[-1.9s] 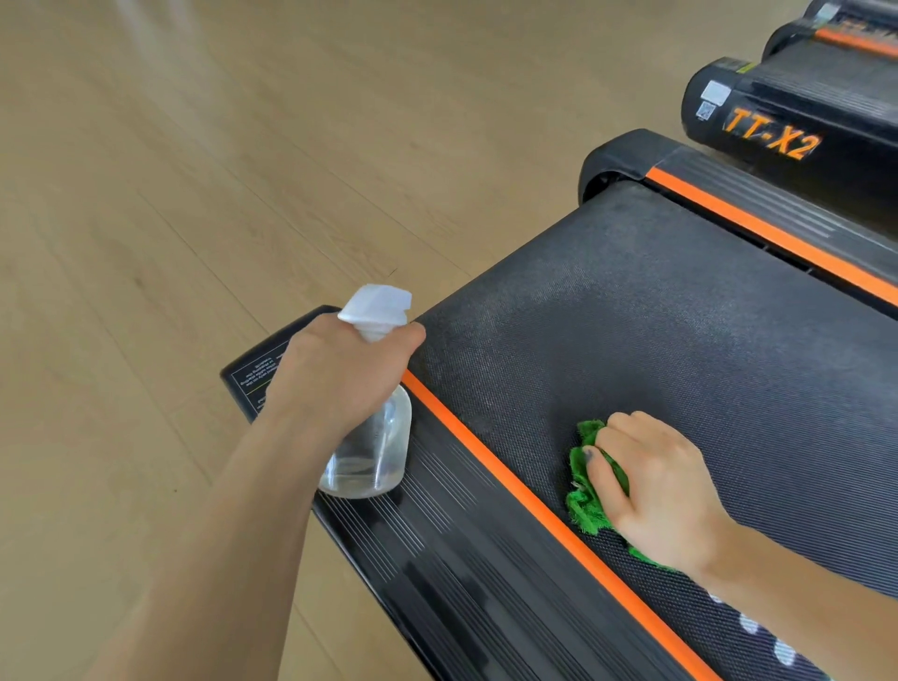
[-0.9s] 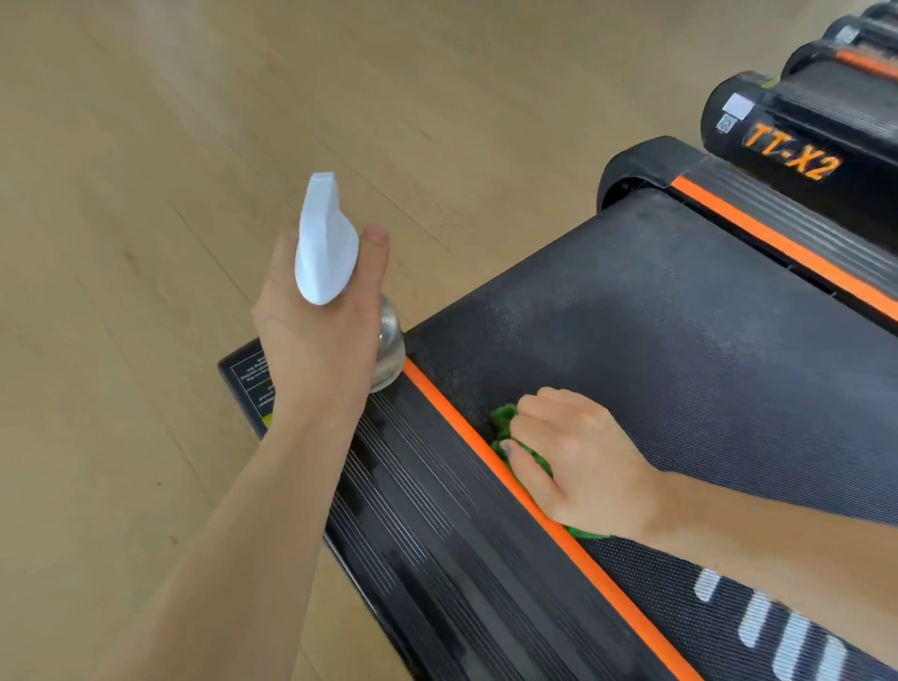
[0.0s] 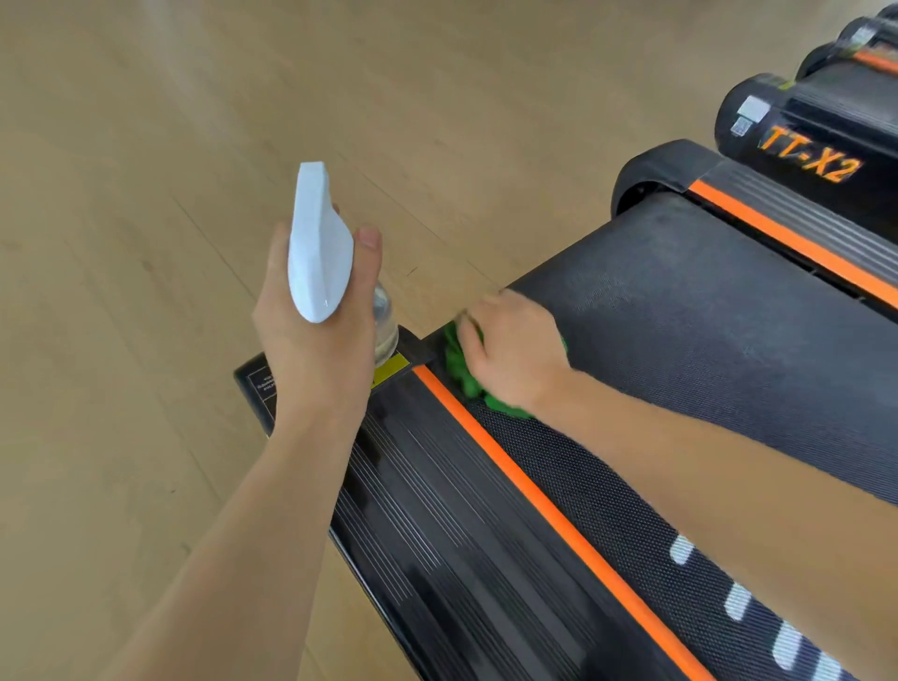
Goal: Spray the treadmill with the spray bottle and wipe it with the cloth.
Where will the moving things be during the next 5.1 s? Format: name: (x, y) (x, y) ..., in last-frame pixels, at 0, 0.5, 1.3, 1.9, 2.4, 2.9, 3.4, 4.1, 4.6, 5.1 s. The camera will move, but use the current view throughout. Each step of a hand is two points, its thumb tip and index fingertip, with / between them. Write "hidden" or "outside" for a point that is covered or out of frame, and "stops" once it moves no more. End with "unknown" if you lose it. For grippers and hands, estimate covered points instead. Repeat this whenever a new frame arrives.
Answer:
clear spray bottle with white trigger: (345, 288) (368, 244) (445, 286) (451, 235) (462, 268) (425, 269) (409, 263) (331, 254) (303, 251) (362, 245)
green cloth: (484, 371) (493, 383) (563, 314) (561, 269) (538, 366) (533, 325) (528, 329) (527, 324) (526, 326) (454, 314)
left hand: (362, 229)/(344, 228) (397, 201)/(383, 198) (479, 288)/(469, 238) (484, 228)/(479, 221) (517, 233)/(511, 251) (488, 236)/(479, 263) (469, 229)/(450, 252) (412, 247)/(373, 261) (386, 254)/(354, 266) (431, 209)/(415, 238)
right hand: (465, 308)/(479, 337) (479, 333)/(499, 359) (564, 269)/(568, 297) (569, 229)/(571, 250) (542, 331)/(553, 363) (546, 292)/(547, 322) (542, 298)/(542, 330) (541, 296)/(542, 327) (537, 292)/(542, 327) (426, 285)/(446, 304)

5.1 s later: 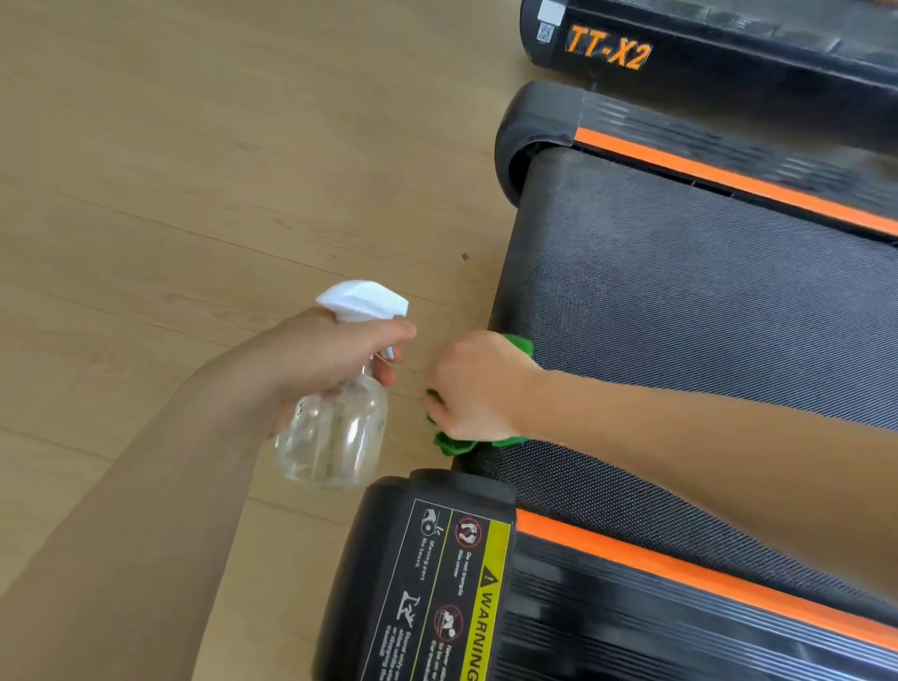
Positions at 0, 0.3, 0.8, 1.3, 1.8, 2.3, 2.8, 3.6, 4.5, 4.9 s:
clear spray bottle with white trigger: (345, 400) (326, 374) (384, 369) (413, 371) (438, 364) (465, 353) (464, 350) (584, 231) (489, 259) (501, 258)
green cloth: (474, 404) (490, 425) (506, 328) (513, 312) (533, 319) (538, 396) (549, 395) (593, 359) (615, 277) (581, 320)
left hand: (412, 317)/(399, 353) (379, 290)/(371, 324) (435, 284)/(426, 315) (463, 281)/(452, 316) (478, 280)/(472, 309) (499, 265)/(494, 295) (493, 270)/(492, 298) (654, 159)/(626, 193) (540, 208)/(528, 233) (545, 204)/(521, 237)
right hand: (423, 386)/(457, 396) (412, 431)/(442, 430) (467, 298)/(498, 311) (497, 273)/(515, 291) (517, 277)/(535, 296) (516, 359)/(537, 375) (532, 366)/(549, 390) (582, 316)/(593, 338) (618, 246)/(618, 277) (577, 295)/(587, 320)

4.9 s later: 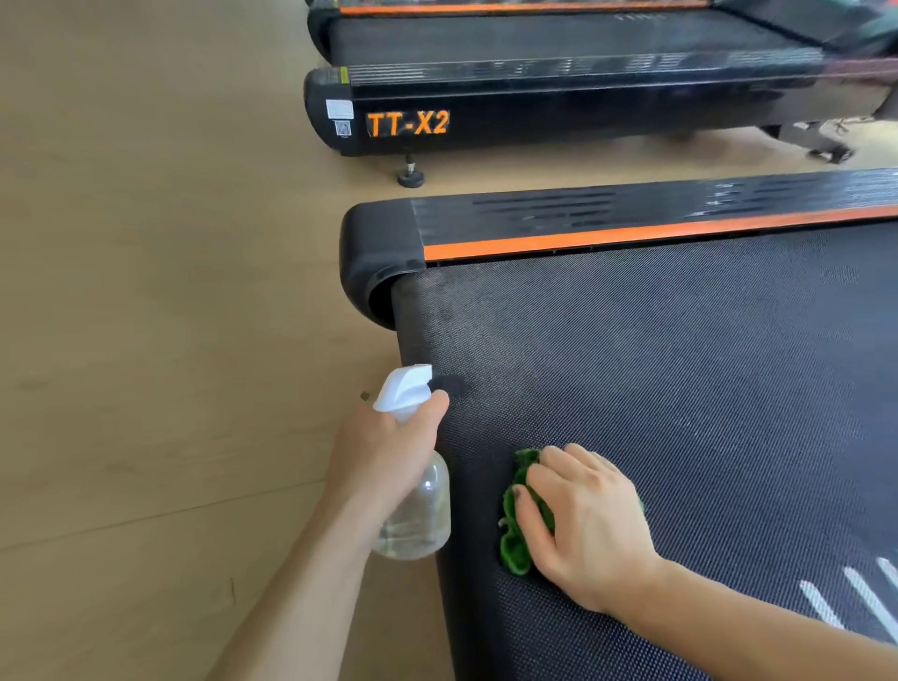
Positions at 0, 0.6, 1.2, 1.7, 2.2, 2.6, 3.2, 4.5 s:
clear spray bottle with white trigger: (415, 477) (439, 472) (413, 456) (410, 445) (384, 445) (361, 439) (337, 428) (360, 436)
green cloth: (539, 511) (537, 513) (486, 457) (477, 447) (486, 380) (428, 380) (439, 473) (463, 545)
left hand: (436, 392)/(425, 431) (471, 387)/(452, 420) (430, 367)/(418, 406) (419, 363)/(409, 405) (389, 360)/(380, 399) (360, 359)/(353, 396) (333, 348)/(334, 375) (366, 351)/(369, 385)
right hand: (520, 481)/(544, 504) (519, 480)/(541, 501) (463, 428)/(486, 441) (459, 421)/(480, 441) (469, 348)/(486, 367) (397, 358)/(422, 361) (387, 481)/(424, 472) (435, 515)/(471, 520)

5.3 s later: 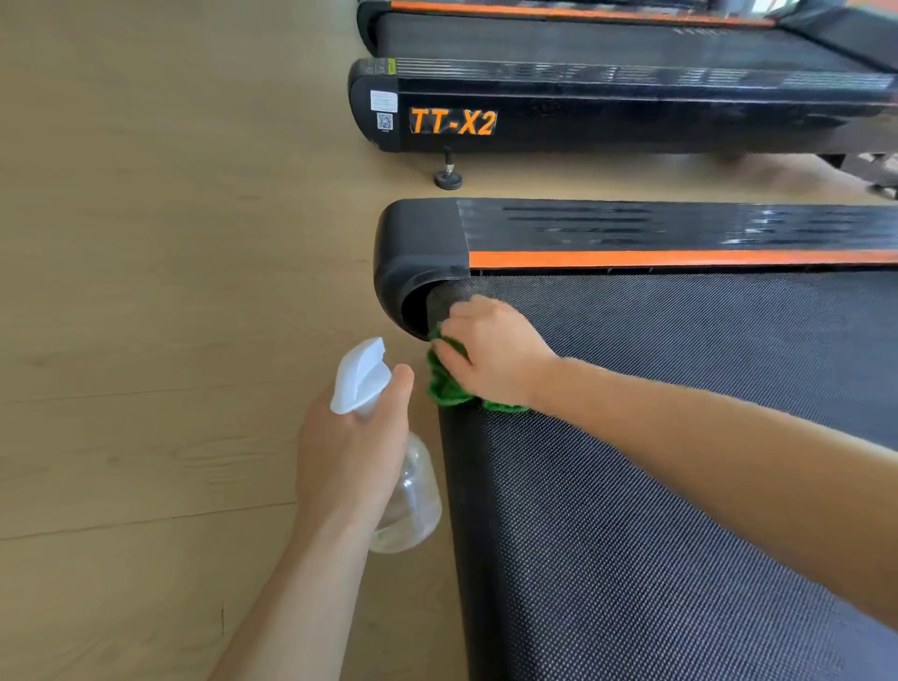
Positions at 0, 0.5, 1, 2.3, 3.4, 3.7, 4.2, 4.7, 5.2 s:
clear spray bottle with white trigger: (398, 461) (410, 468) (439, 474) (592, 573) (625, 436) (630, 441) (630, 436) (650, 441) (658, 443)
green cloth: (463, 374) (514, 495) (510, 353) (692, 533) (694, 433) (685, 366) (724, 371) (787, 538) (813, 563)
left hand: (398, 370)/(394, 405) (421, 375)/(412, 412) (459, 380)/(446, 418) (659, 451)/(633, 486) (659, 359)/(650, 382) (647, 369)/(655, 386) (663, 364)/(657, 408) (712, 373)/(678, 403) (721, 374)/(680, 400)
right hand: (439, 339)/(462, 353) (488, 469)/(520, 484) (497, 321)/(510, 341) (679, 496)/(688, 521) (692, 392)/(696, 413) (685, 334)/(687, 352) (725, 333)/(725, 351) (766, 494)/(782, 511) (788, 527)/(806, 555)

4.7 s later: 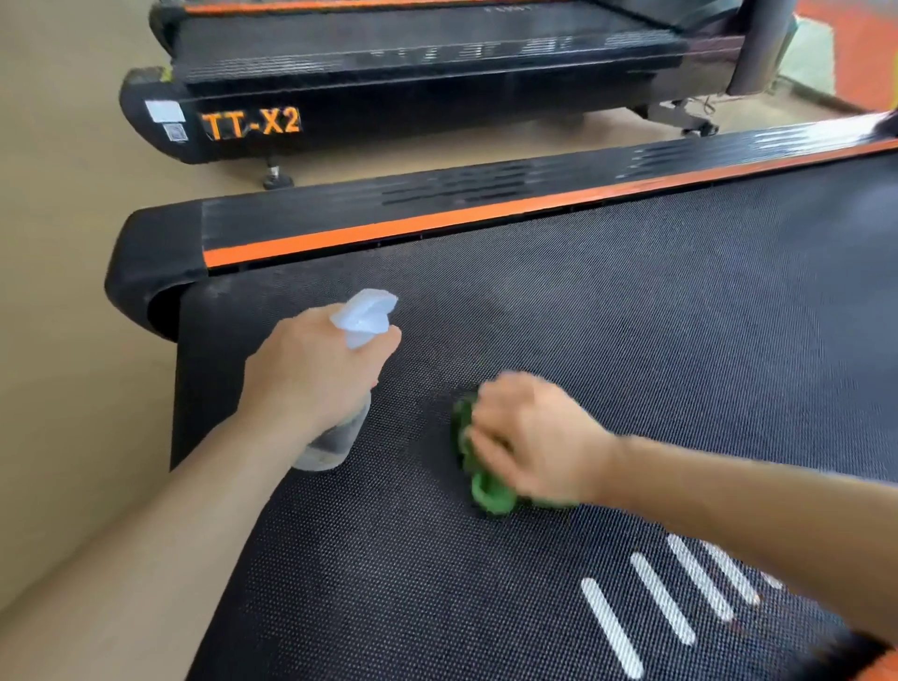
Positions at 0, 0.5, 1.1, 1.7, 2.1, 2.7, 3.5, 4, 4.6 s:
clear spray bottle with white trigger: (341, 400) (346, 401) (340, 400) (321, 396) (203, 427) (263, 311) (264, 304) (181, 294) (192, 287)
green cloth: (491, 458) (503, 474) (463, 410) (457, 406) (445, 343) (360, 446) (353, 430) (366, 424) (355, 425)
left hand: (388, 322)/(371, 358) (392, 322)/(370, 354) (381, 325)/(369, 361) (351, 314)/(348, 357) (239, 327)/(251, 380) (297, 222)/(302, 254) (324, 253)/(315, 282) (251, 248)/(233, 281) (259, 243)/(252, 268)
right hand: (466, 423)/(493, 434) (477, 447)/(503, 468) (448, 381)/(468, 403) (439, 377)/(460, 398) (434, 300)/(452, 317) (322, 415)/(349, 438) (343, 386)/(355, 423) (366, 375)/(374, 409) (353, 381)/(365, 417)

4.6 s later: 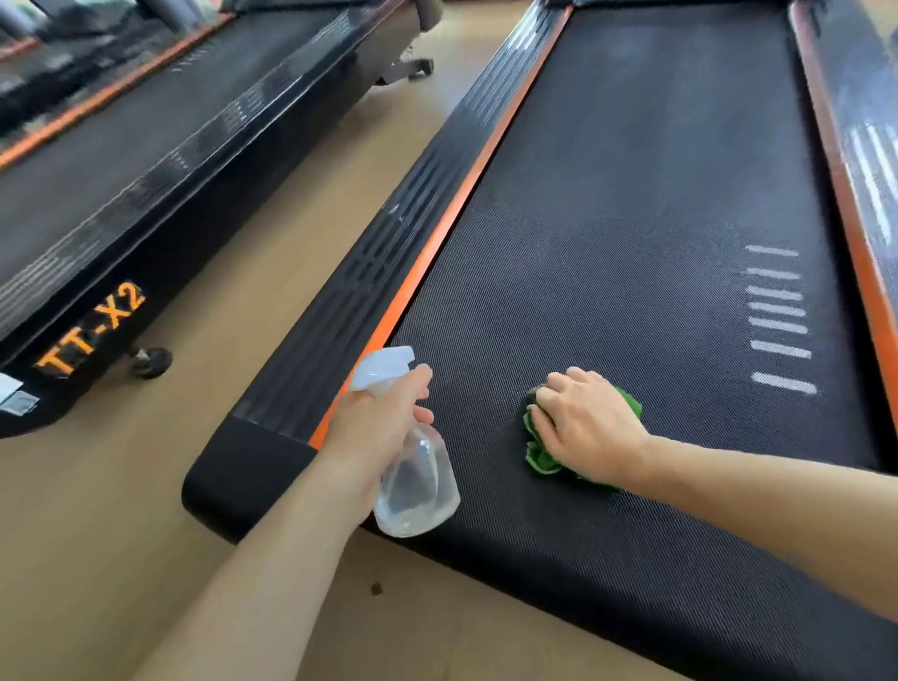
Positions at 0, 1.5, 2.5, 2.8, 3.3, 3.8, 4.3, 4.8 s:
clear spray bottle with white trigger: (408, 452) (342, 384) (323, 401) (301, 429) (282, 460) (257, 470) (258, 465) (248, 468)
green cloth: (561, 431) (459, 324) (408, 486) (440, 360) (427, 505) (425, 503) (420, 367) (413, 364)
left hand: (426, 376)/(427, 399) (355, 319)/(360, 347) (368, 344)/(361, 364) (359, 379)/(352, 398) (350, 410)/(326, 437) (326, 413)/(305, 444) (326, 411)/(311, 433) (314, 410)/(305, 433)
right hand: (530, 409)/(554, 423) (448, 306)/(465, 321) (387, 465)/(414, 474) (425, 338)/(444, 354) (404, 480)/(435, 492) (401, 477)/(429, 488) (406, 343)/(426, 358) (401, 338)/(420, 352)

